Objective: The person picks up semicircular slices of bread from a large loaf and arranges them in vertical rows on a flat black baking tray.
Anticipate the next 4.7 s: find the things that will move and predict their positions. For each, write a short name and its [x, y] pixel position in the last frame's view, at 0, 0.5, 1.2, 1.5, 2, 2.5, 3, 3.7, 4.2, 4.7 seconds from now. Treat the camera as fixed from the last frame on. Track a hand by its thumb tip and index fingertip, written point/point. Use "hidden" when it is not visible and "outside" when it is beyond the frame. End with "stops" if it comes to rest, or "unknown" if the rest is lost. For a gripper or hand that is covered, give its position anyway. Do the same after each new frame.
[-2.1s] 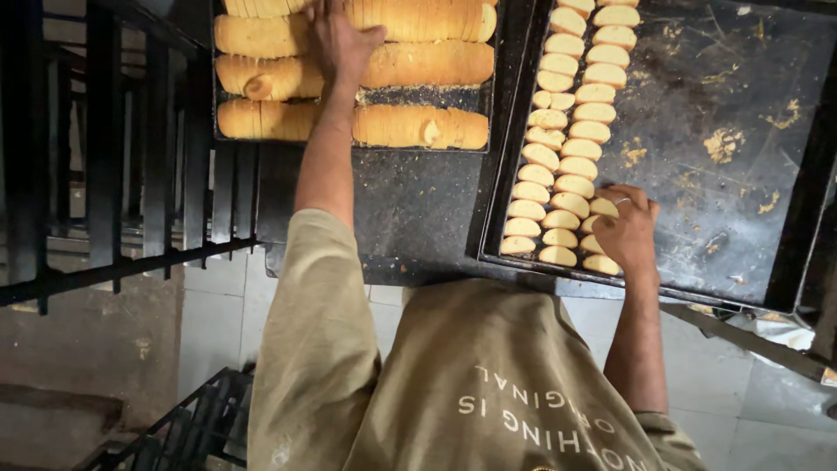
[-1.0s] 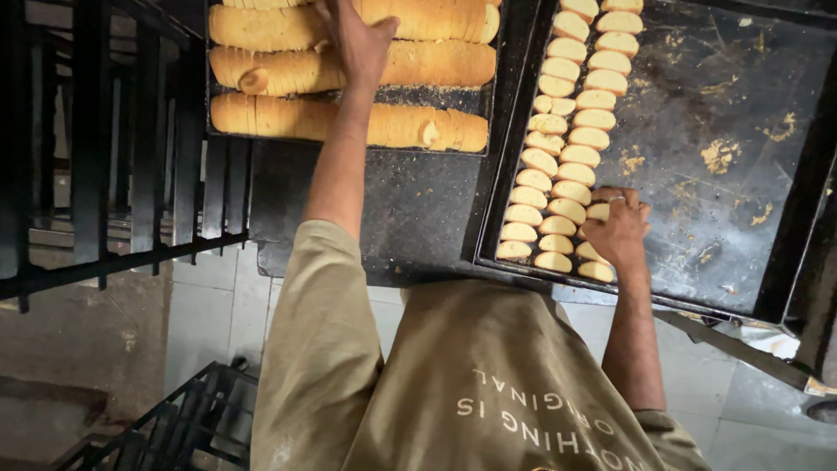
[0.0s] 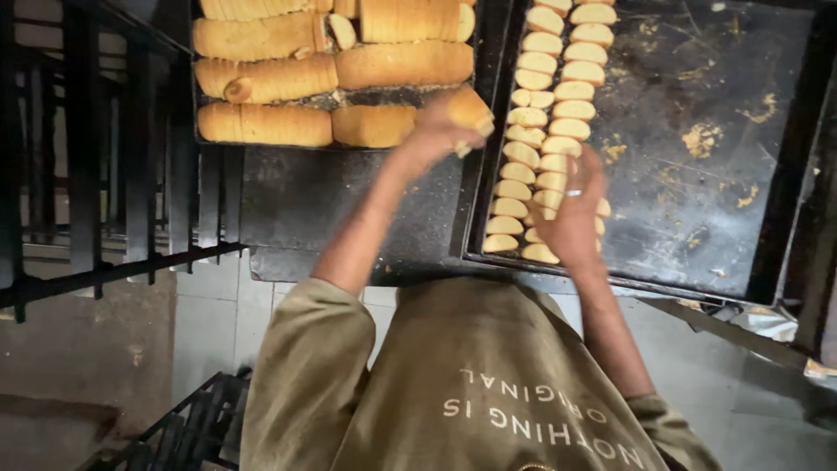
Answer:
stack of bread slices: [468, 114] [594, 192] [605, 163] [616, 148] [616, 144] [604, 147] [621, 124] [612, 128] stops
left hand: [479, 142]/[475, 99] [588, 178]/[567, 158] [582, 187]/[578, 168] [578, 192]/[583, 179] [598, 194]/[590, 187] [585, 195]/[594, 186] [588, 254]/[592, 248] [433, 150]/[426, 129] [496, 162]/[481, 121] [475, 148]/[461, 113]
right hand: [533, 208]/[568, 158] [569, 203]/[585, 174] [591, 178]/[603, 150] [608, 162]/[619, 132] [608, 152]/[608, 128] [598, 163]/[593, 135] [616, 134]/[613, 112] [586, 178]/[601, 145] [525, 156]/[510, 149] [505, 166]/[504, 139]

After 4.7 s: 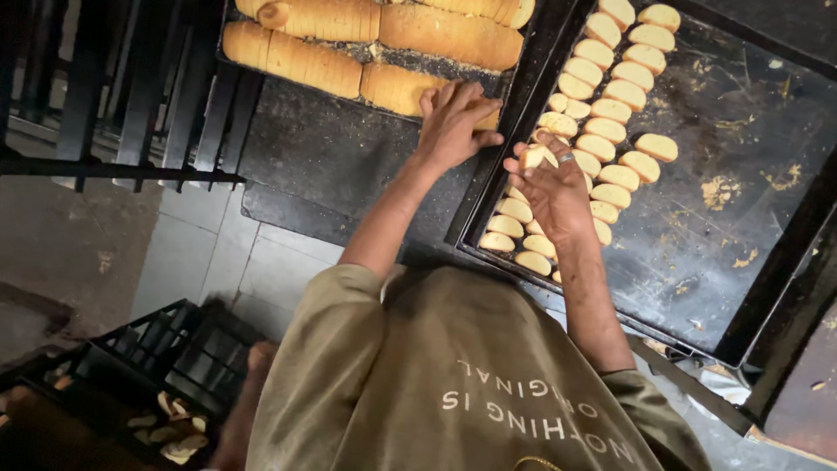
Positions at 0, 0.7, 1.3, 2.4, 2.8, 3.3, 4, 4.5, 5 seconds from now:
small stack of bread slices: [479, 113] [478, 115] [464, 112] [610, 178] [696, 129] [697, 71] [722, 30] [708, 34] [705, 60]
left hand: [504, 142]/[500, 102] [495, 151]/[497, 114] [487, 138]/[454, 100] [593, 174]/[569, 135] [597, 181]/[611, 169] [634, 166]/[642, 148] [489, 92]/[492, 85] [474, 107]/[458, 67] [455, 106]/[416, 82]
right hand: [532, 168]/[538, 140] [540, 155]/[547, 144] [548, 155]/[553, 146] [573, 184]/[596, 160] [676, 134]/[692, 105] [678, 88]/[682, 59] [713, 45]/[718, 22] [707, 54]/[711, 23] [646, 172]/[665, 149]

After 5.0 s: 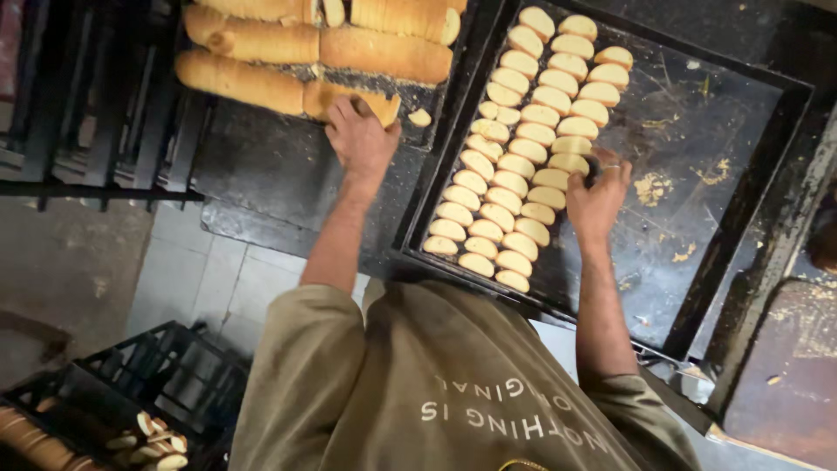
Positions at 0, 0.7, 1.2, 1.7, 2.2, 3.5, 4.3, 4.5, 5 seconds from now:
stack of bread slices: [374, 106] [400, 118] [608, 146] [665, 48] [605, 248] [568, 252] [576, 270] stops
thick stack of bread slices: [322, 99] [322, 99] [322, 99] [322, 99] [322, 99] [322, 99] [350, 95] [364, 95] [370, 102]
left hand: [394, 122]/[354, 101] [415, 131]/[385, 95] [581, 131]/[566, 101] [624, 128]/[628, 72] [622, 120]/[616, 86] [513, 226]/[518, 213] [392, 103]/[385, 89] [382, 115]/[342, 84] [391, 122]/[338, 77]
right hand: [579, 177]/[593, 154] [464, 233]/[475, 205] [592, 152]/[617, 143] [655, 64]/[677, 40] [603, 259]/[609, 238] [574, 258]/[571, 231] [455, 220]/[452, 195] [448, 187]/[448, 159] [448, 171]/[442, 148]

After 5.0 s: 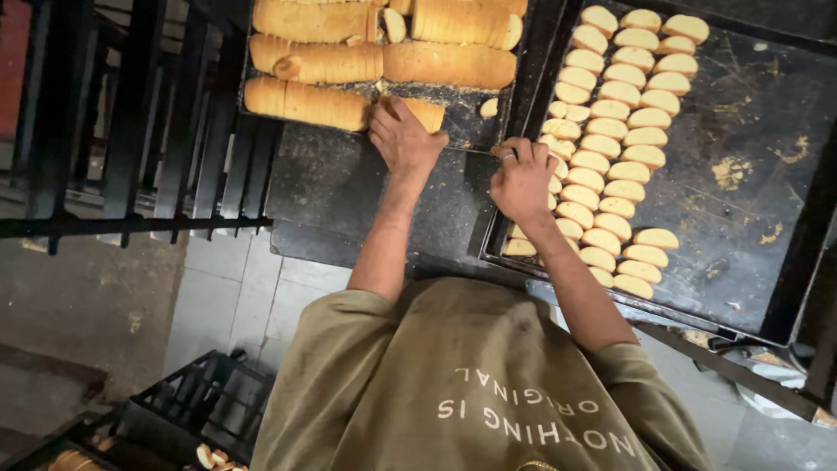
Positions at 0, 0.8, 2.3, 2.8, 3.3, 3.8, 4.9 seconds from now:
thick stack of bread slices: [416, 114] [580, 229] [744, 171] [692, 172] [717, 133] [712, 118] [703, 99]
left hand: [440, 132]/[389, 94] [609, 231]/[581, 232] [688, 201]/[694, 196] [669, 224]/[681, 216] [655, 212]/[670, 197] [643, 204]/[666, 194] [365, 104]/[324, 88]
right hand: [502, 175]/[495, 153] [572, 244]/[609, 224] [721, 188]/[779, 147] [684, 192]/[715, 159] [708, 159]/[726, 125] [714, 129]/[717, 103] [544, 217]/[545, 197]

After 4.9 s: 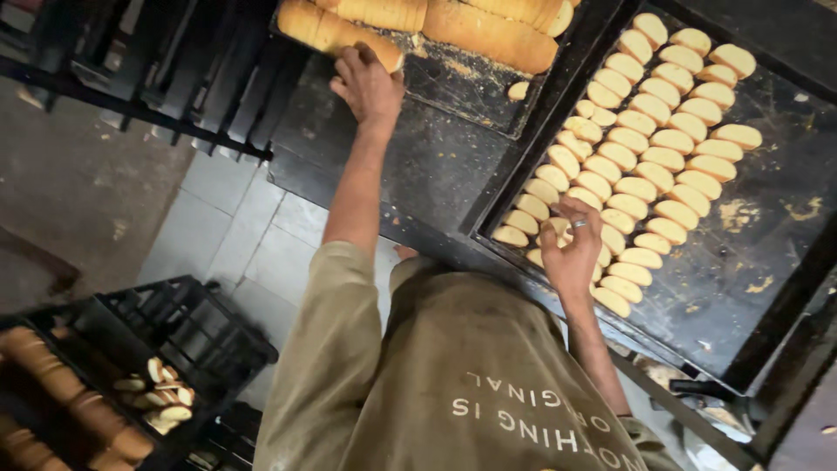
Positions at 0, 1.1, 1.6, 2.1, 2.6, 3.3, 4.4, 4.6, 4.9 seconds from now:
stack of bread slices: [371, 50] [710, 214] [810, 122] outside [835, 274] hidden [682, 328] stops
left hand: [397, 70]/[360, 43] [687, 198]/[660, 187] [669, 215]/[655, 200] [710, 196]/[739, 175] [739, 152]/[787, 124] [525, 164]/[529, 148] [394, 72]/[350, 52] [391, 66]/[356, 53] [385, 63]/[341, 37]
right hand: [550, 226]/[556, 206] [652, 228]/[689, 202] [764, 141]/[795, 114] [798, 134]/[824, 120] [749, 278]/[766, 259] [618, 296]/[645, 268] [492, 244]/[506, 218] [482, 246]/[494, 221] [486, 247]/[492, 228]

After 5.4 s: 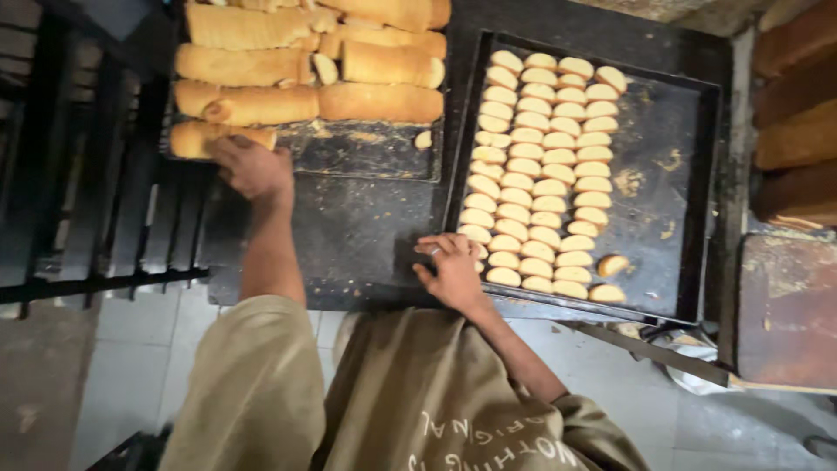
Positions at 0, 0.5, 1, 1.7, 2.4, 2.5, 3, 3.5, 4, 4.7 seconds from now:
small stack of bread slices: [246, 139] [312, 137] [436, 167] [622, 245] [592, 245] [593, 235] [582, 240] [579, 239] [567, 244] [567, 244]
loose broken bread slices: hidden [266, 161] [266, 161] [266, 161] [266, 161] [266, 161] [266, 161] [266, 161] [202, 172] [306, 180]
left hand: [280, 150]/[229, 138] [323, 150]/[280, 139] [438, 183]/[414, 160] [583, 344]/[572, 310] [566, 368]/[558, 359] [558, 359]/[552, 351] [541, 255]/[538, 249] [556, 295]/[563, 286] [264, 173]/[229, 164] [341, 188]/[339, 187]
right hand: [417, 269]/[419, 252] [435, 271]/[434, 258] [469, 258]/[494, 226] [601, 249]/[615, 237] [570, 253]/[580, 232] [573, 245]/[579, 224] [575, 255]/[578, 230] [575, 246]/[575, 227] [506, 237]/[518, 216] [401, 262]/[410, 228]

